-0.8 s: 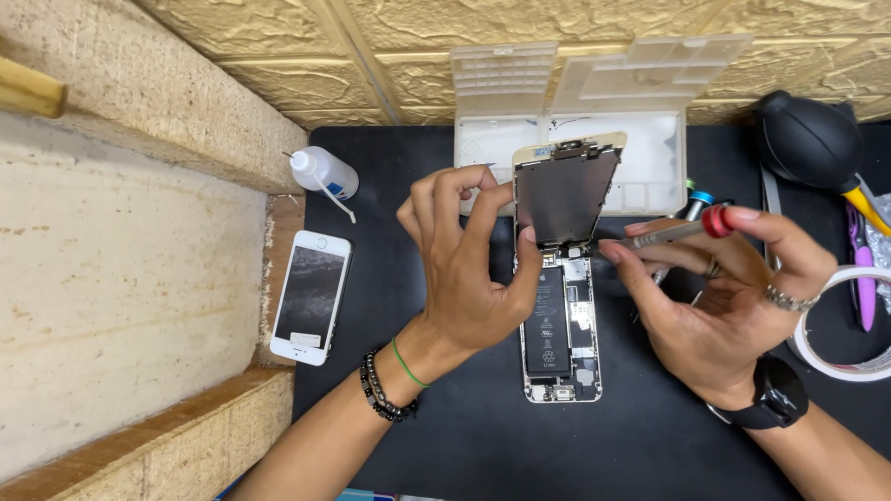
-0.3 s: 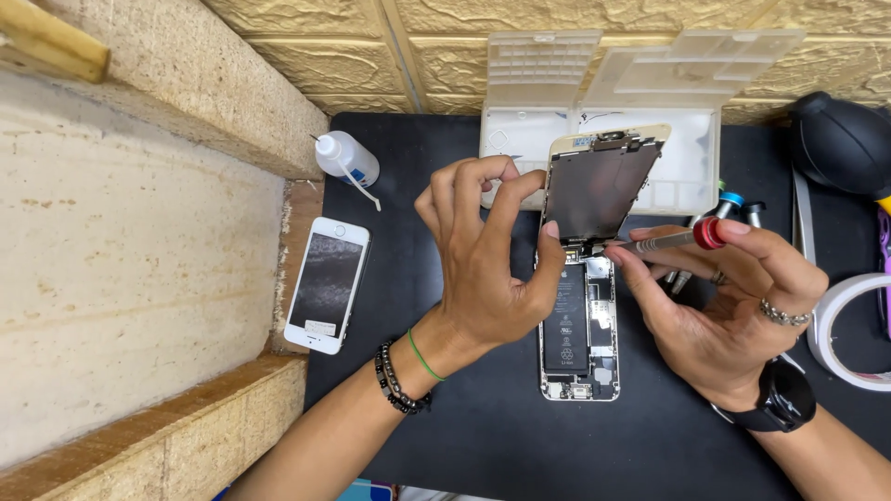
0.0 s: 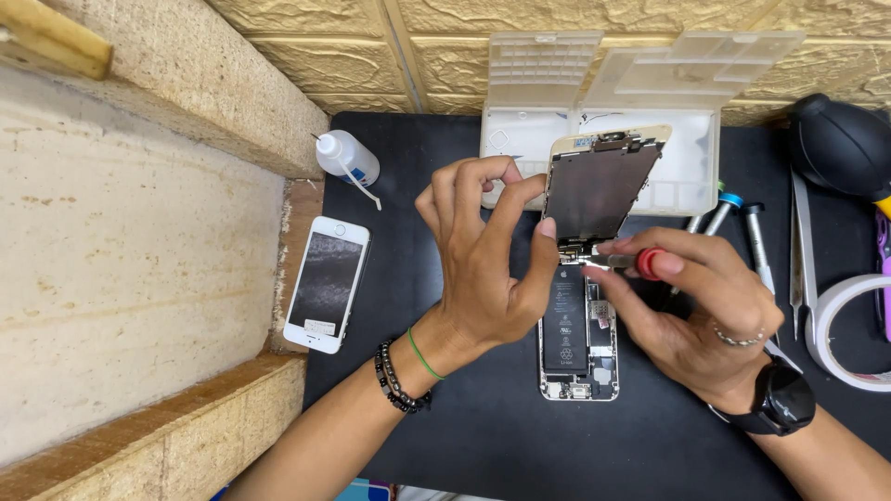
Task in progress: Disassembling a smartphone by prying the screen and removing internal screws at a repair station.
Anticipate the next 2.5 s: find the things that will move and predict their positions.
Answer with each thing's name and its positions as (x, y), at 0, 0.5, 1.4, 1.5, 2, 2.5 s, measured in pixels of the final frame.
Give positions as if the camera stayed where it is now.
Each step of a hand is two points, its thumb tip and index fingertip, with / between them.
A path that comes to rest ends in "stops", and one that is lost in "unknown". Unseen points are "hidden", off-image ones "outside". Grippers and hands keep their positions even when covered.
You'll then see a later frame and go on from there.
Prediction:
red-capped precision screwdriver: (626, 262) (646, 246) (657, 250) (655, 254) (664, 247) (674, 238)
left hand: (543, 222)/(547, 191) (441, 223)/(483, 170) (553, 202)/(555, 188) (554, 204)/(556, 187) (554, 204)/(556, 195) (553, 204)/(554, 185)
right hand: (588, 274)/(666, 268) (617, 257)/(688, 242) (625, 261)/(711, 243) (611, 261)/(706, 251) (637, 256)/(710, 238) (626, 251)/(723, 230)

